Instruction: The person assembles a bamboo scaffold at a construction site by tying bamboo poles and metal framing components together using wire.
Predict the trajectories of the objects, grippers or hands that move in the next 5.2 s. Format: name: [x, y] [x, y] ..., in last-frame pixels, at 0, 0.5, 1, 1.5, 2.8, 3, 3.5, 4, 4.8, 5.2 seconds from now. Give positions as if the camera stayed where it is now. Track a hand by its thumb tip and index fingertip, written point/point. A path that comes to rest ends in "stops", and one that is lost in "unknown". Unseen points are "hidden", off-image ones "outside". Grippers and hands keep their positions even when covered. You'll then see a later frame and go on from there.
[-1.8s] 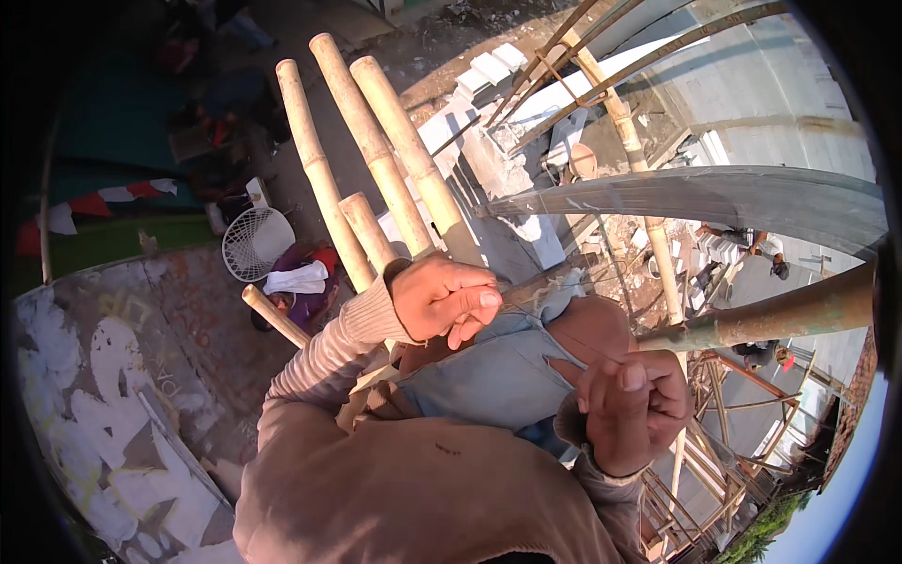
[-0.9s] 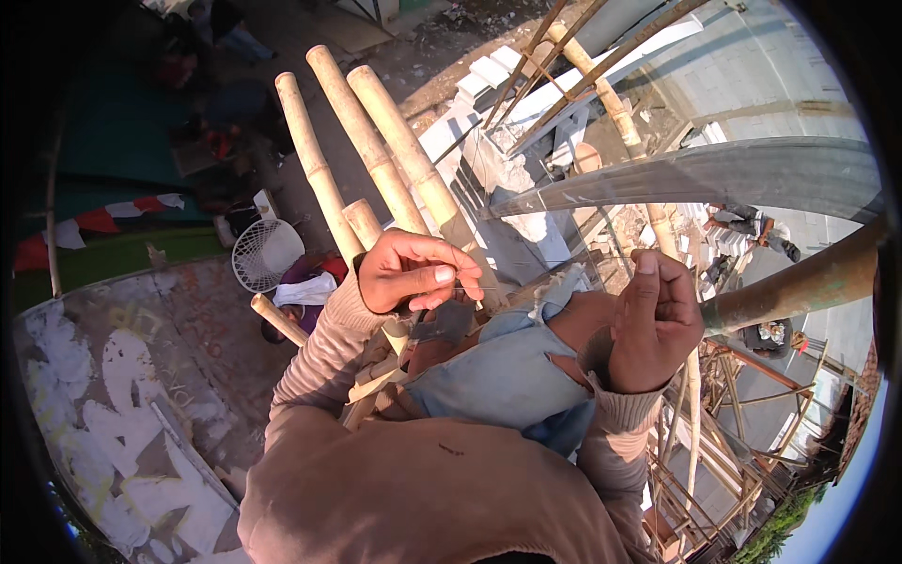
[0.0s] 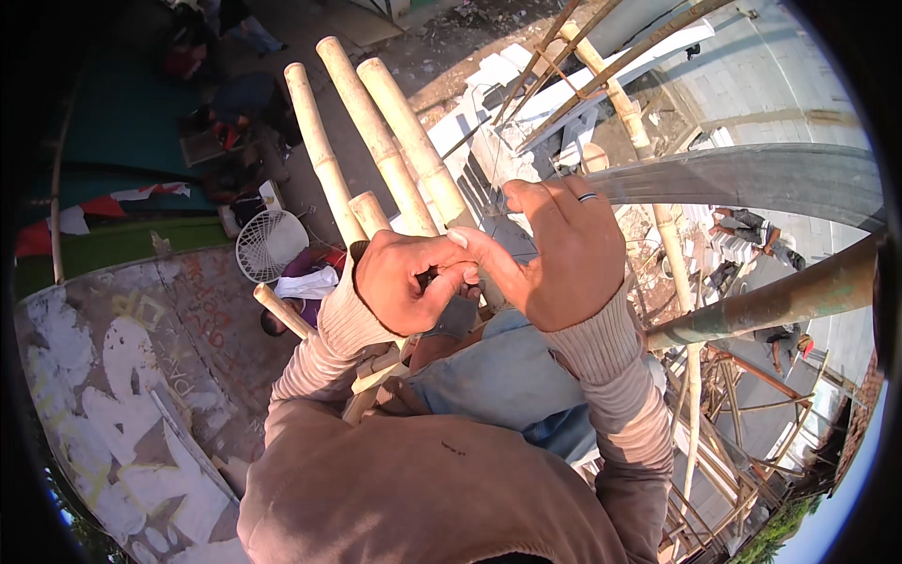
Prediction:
thin metal tie wire: [476, 250] [469, 240] [481, 217] [467, 241] hidden hidden hidden hidden hidden hidden
left hand: [457, 269]/[469, 262] [457, 261]/[464, 252] [439, 229]/[447, 221] [437, 246]/[447, 236] unknown
right hand: [502, 226]/[516, 188] [482, 245]/[492, 225] [561, 215]/[553, 186] [493, 257]/[485, 209] unknown

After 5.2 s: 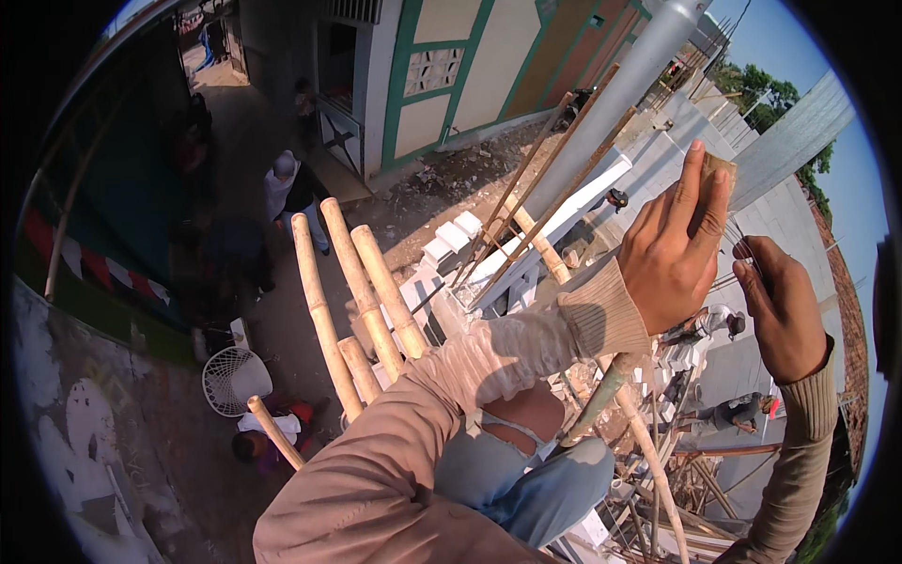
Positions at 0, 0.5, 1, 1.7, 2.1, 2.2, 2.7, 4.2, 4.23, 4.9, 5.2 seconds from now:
thin metal tie wire: [734, 233] [719, 224] [731, 230] [724, 220] [718, 222] [721, 224] [716, 221] [724, 228] [719, 225] [697, 210] [685, 201]
left hand: [708, 244]/[721, 165] [702, 226]/[705, 200] [709, 207]/[703, 211] [709, 211]/[705, 212] [710, 210]/[710, 210] [713, 208]/[713, 211] [711, 229]/[686, 203] [696, 209]/[656, 177] [698, 210]/[657, 176] [686, 191]/[662, 195] [663, 172]/[647, 169]
right hand: [741, 265]/[742, 257] [736, 250]/[732, 261] [740, 265]/[747, 242] [737, 223]/[730, 229] [712, 198]/[708, 173] [709, 191]/[708, 165] [730, 231]/[721, 238] [726, 247]/[687, 260] [726, 238]/[685, 248] [666, 219]/[657, 205] [655, 199]/[644, 173]

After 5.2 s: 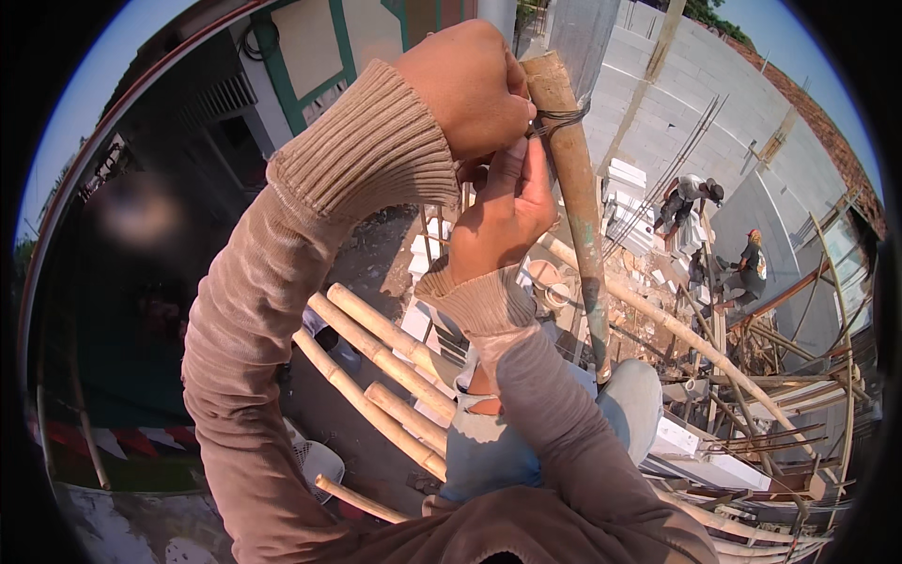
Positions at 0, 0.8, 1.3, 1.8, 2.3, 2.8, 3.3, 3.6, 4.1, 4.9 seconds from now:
thin metal tie wire: [552, 118] [570, 114] [555, 113] [569, 118] [579, 117] [577, 122] [574, 128] [580, 131] [586, 122] [569, 117]
left hand: [513, 106]/[501, 112] [535, 110]/[519, 99] [551, 114]/[525, 127] [545, 109]/[544, 118] [543, 98]/[545, 91] [577, 167]/[564, 151] [551, 128]/[537, 135] [549, 139]/[531, 141] [544, 123]/[537, 111] [526, 124]/[526, 114]
right hand: [516, 137]/[499, 118] [526, 106]/[503, 94] [540, 147]/[499, 138] [553, 120]/[541, 144] [549, 131]/[528, 160] [549, 139]/[514, 116] [526, 229]/[487, 223] [518, 253]/[491, 260] [658, 270]/[631, 281] [667, 239]/[649, 256]

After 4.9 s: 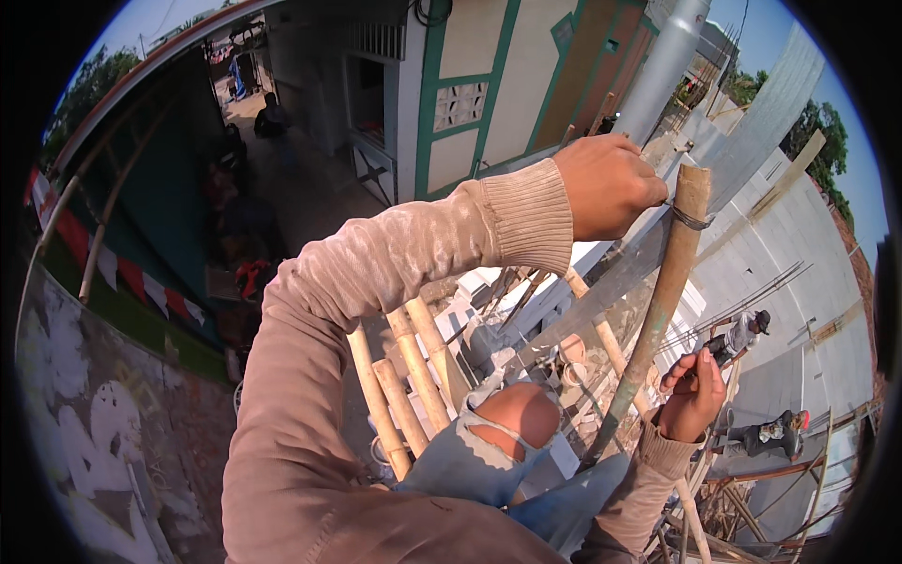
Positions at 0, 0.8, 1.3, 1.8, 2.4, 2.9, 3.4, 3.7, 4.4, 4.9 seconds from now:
left hand: [649, 205]/[650, 197] [634, 200]/[630, 194] [656, 204]/[657, 185] [613, 303]/[607, 250] [610, 306]/[609, 264] [615, 312]/[610, 270] [618, 310]/[614, 268] [615, 309]/[611, 263] stops
right hand: [709, 353]/[688, 362] [675, 356]/[657, 360] [639, 358]/[646, 350] [633, 350]/[642, 345] [628, 357]/[639, 348] [632, 357]/[644, 356] [633, 356]/[644, 349] stops

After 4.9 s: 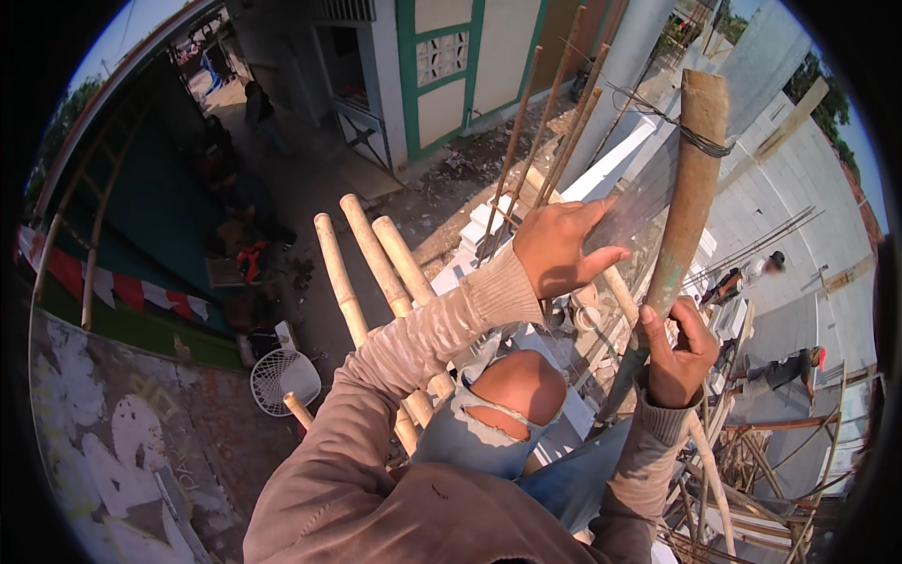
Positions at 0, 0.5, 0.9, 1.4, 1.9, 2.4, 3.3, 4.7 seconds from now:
left hand: [622, 261]/[608, 204] [625, 256]/[611, 196] [628, 246]/[616, 189] [626, 249]/[610, 193] [626, 248]/[606, 195] [627, 252]/[608, 197] [506, 292]/[505, 295] [495, 250]/[495, 253]
right hand: [648, 311]/[657, 304] [651, 311]/[659, 302] [658, 307]/[667, 289] [654, 289]/[664, 282] [656, 292]/[663, 287] [654, 293]/[661, 286] [690, 305]/[693, 289] [704, 358]/[697, 351]

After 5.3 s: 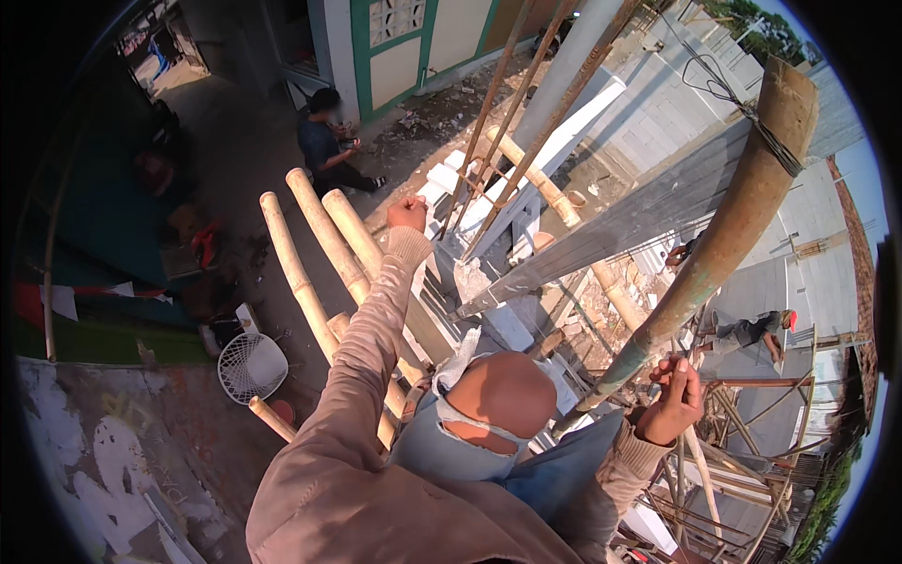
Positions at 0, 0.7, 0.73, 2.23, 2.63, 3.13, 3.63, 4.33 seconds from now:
left hand: [424, 197]/[424, 206] [456, 205]/[464, 206] [455, 207]/[463, 208] [451, 199]/[460, 208] [450, 193]/[459, 217] [469, 195]/[466, 222] [470, 196]/[467, 218] [460, 227]/[456, 213]
right hand: [684, 365]/[675, 359] [688, 380]/[677, 373] [687, 379]/[676, 372] [678, 374]/[666, 370] [676, 373]/[664, 368] [687, 380]/[673, 376] [684, 380]/[672, 376] [673, 375]/[660, 373]

